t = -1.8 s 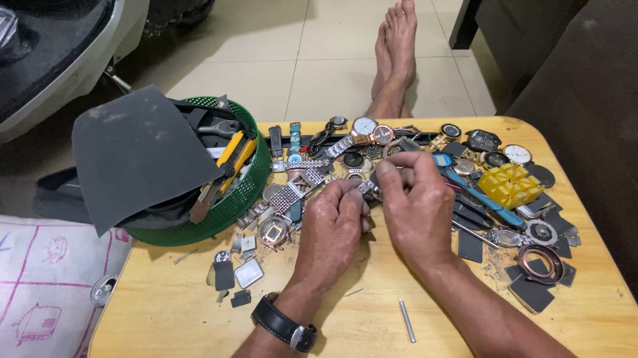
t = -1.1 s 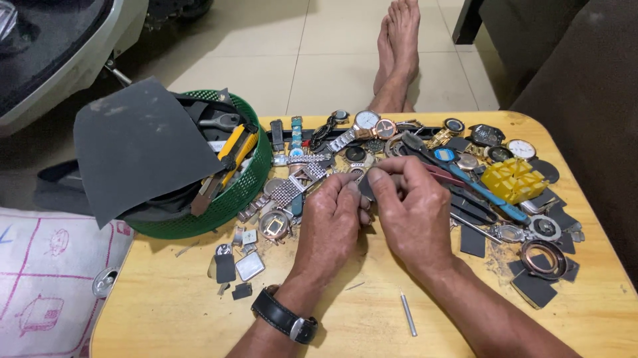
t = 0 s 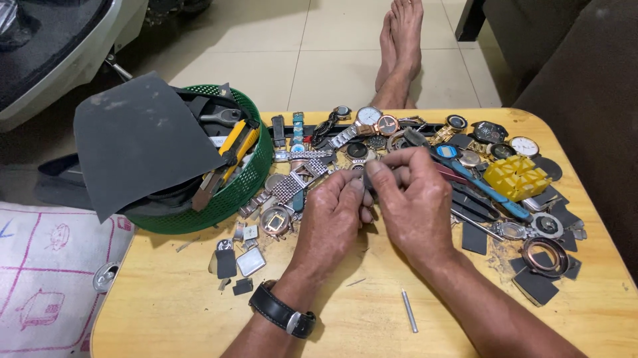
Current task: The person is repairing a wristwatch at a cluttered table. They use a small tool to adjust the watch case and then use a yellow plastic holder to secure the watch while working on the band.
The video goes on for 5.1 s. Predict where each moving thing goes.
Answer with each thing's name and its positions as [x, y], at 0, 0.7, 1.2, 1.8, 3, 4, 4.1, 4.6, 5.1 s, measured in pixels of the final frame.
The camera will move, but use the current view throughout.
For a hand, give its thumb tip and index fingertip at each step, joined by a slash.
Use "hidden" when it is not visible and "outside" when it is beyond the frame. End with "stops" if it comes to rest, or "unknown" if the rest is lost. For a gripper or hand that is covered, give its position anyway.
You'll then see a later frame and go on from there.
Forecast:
small dark sandpaper piece: [369, 178] [368, 174] [369, 177] [371, 173] [365, 179] [429, 195] [428, 196] [430, 196] hidden
silver metal link watch band: [361, 183] [362, 183] [364, 185] [367, 186] hidden [367, 201] [367, 201] hidden hidden
left hand: [358, 184]/[374, 177] [363, 185]/[380, 190] [361, 185]/[378, 191] [366, 189]/[383, 192] [361, 188]/[381, 187] [357, 185]/[358, 190] [356, 186]/[358, 190] [370, 196]/[375, 193] [368, 194]/[374, 188]
right hand: [375, 164]/[380, 162] [370, 163]/[380, 162] [377, 163]/[384, 152] [378, 158]/[387, 147] [370, 167]/[381, 150] [436, 195]/[436, 190] [435, 205]/[436, 200] [449, 190]/[457, 184] [432, 171]/[445, 140]

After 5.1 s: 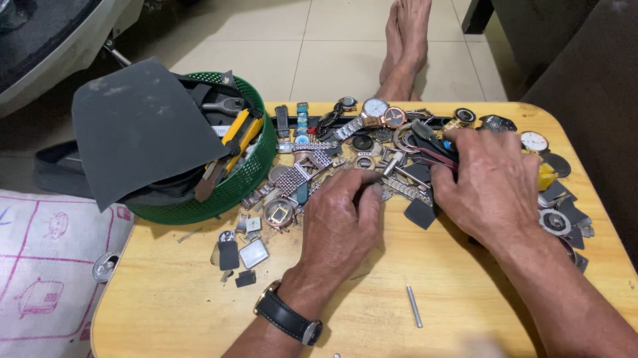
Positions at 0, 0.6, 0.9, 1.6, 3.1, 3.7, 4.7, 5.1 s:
yellow-backed sandpaper piece: hidden hidden [424, 141] [386, 172] [370, 165] [390, 178] [387, 189] [384, 193]
blue-handled brush tool: [498, 182] [501, 179] [501, 182] [450, 175] stops
left hand: [374, 191]/[380, 184] [377, 190]/[383, 185] [379, 190]/[383, 181] [372, 184]/[373, 152] [364, 178]/[366, 175] [377, 188]/[380, 188] [376, 190]/[383, 185] [372, 198]/[371, 165]
right hand: [438, 168]/[452, 136] [433, 143]/[448, 146] [437, 150]/[445, 145] [399, 183]/[404, 150] [373, 234]/[393, 186] [392, 189]/[393, 171] [396, 197]/[380, 185] [389, 188]/[386, 181]

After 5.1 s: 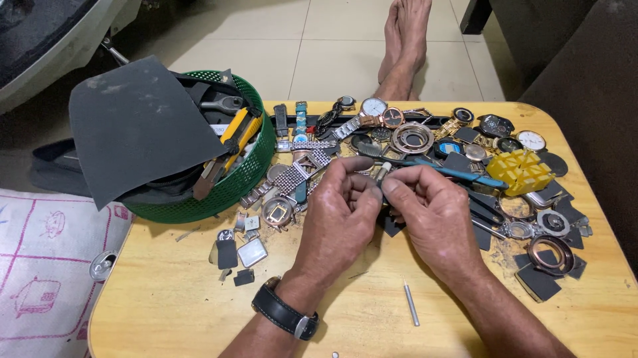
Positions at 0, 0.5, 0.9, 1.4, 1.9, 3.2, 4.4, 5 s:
rose-gold round watch case: [412, 140] [412, 140] [412, 140] [409, 138] [422, 144] [365, 177] [368, 191] [371, 189]
yellow-backed sandpaper piece: [384, 191] [387, 185] [387, 180] hidden hidden [381, 179] [377, 177] [376, 178]
left hand: [372, 196]/[372, 164] [381, 194]/[387, 196] [375, 189]/[383, 191] [380, 184]/[375, 176] [376, 180]/[378, 178] [351, 171]/[360, 167] [349, 174]/[364, 180] [356, 175]/[371, 177]
right hand: [389, 186]/[386, 179] [393, 180]/[391, 177] [394, 181]/[389, 181] [432, 122]/[437, 122] [439, 129]/[442, 126] [384, 190]/[398, 164] [391, 175]/[391, 164] [388, 173]/[390, 162]

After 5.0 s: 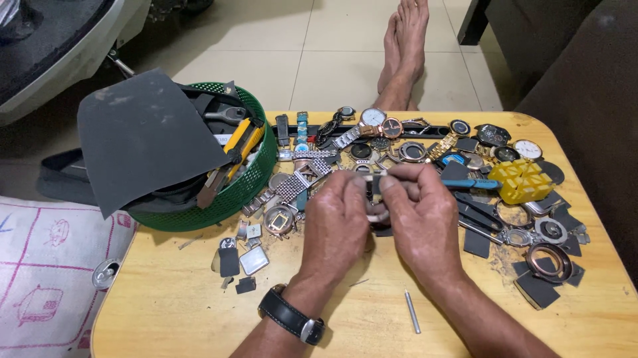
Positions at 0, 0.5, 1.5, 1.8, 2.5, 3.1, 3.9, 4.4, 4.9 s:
left hand: [357, 182]/[372, 184] [358, 181]/[373, 183] [365, 183]/[373, 192] [359, 178]/[369, 185] [364, 184]/[375, 192] [353, 178]/[366, 184] [364, 178]/[378, 188] [351, 173]/[360, 180] [351, 176]/[363, 174]

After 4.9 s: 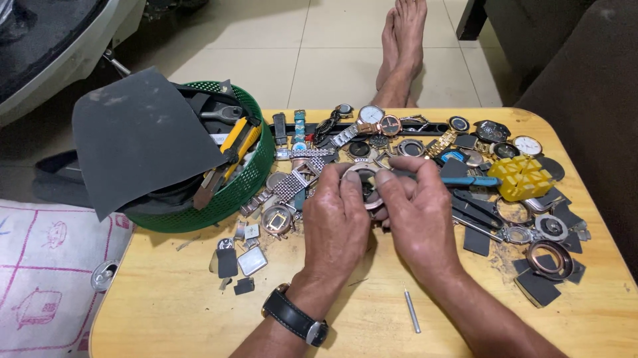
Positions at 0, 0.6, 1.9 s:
left hand: [347, 174]/[359, 172] [344, 173]/[358, 171] [359, 179]/[367, 184]

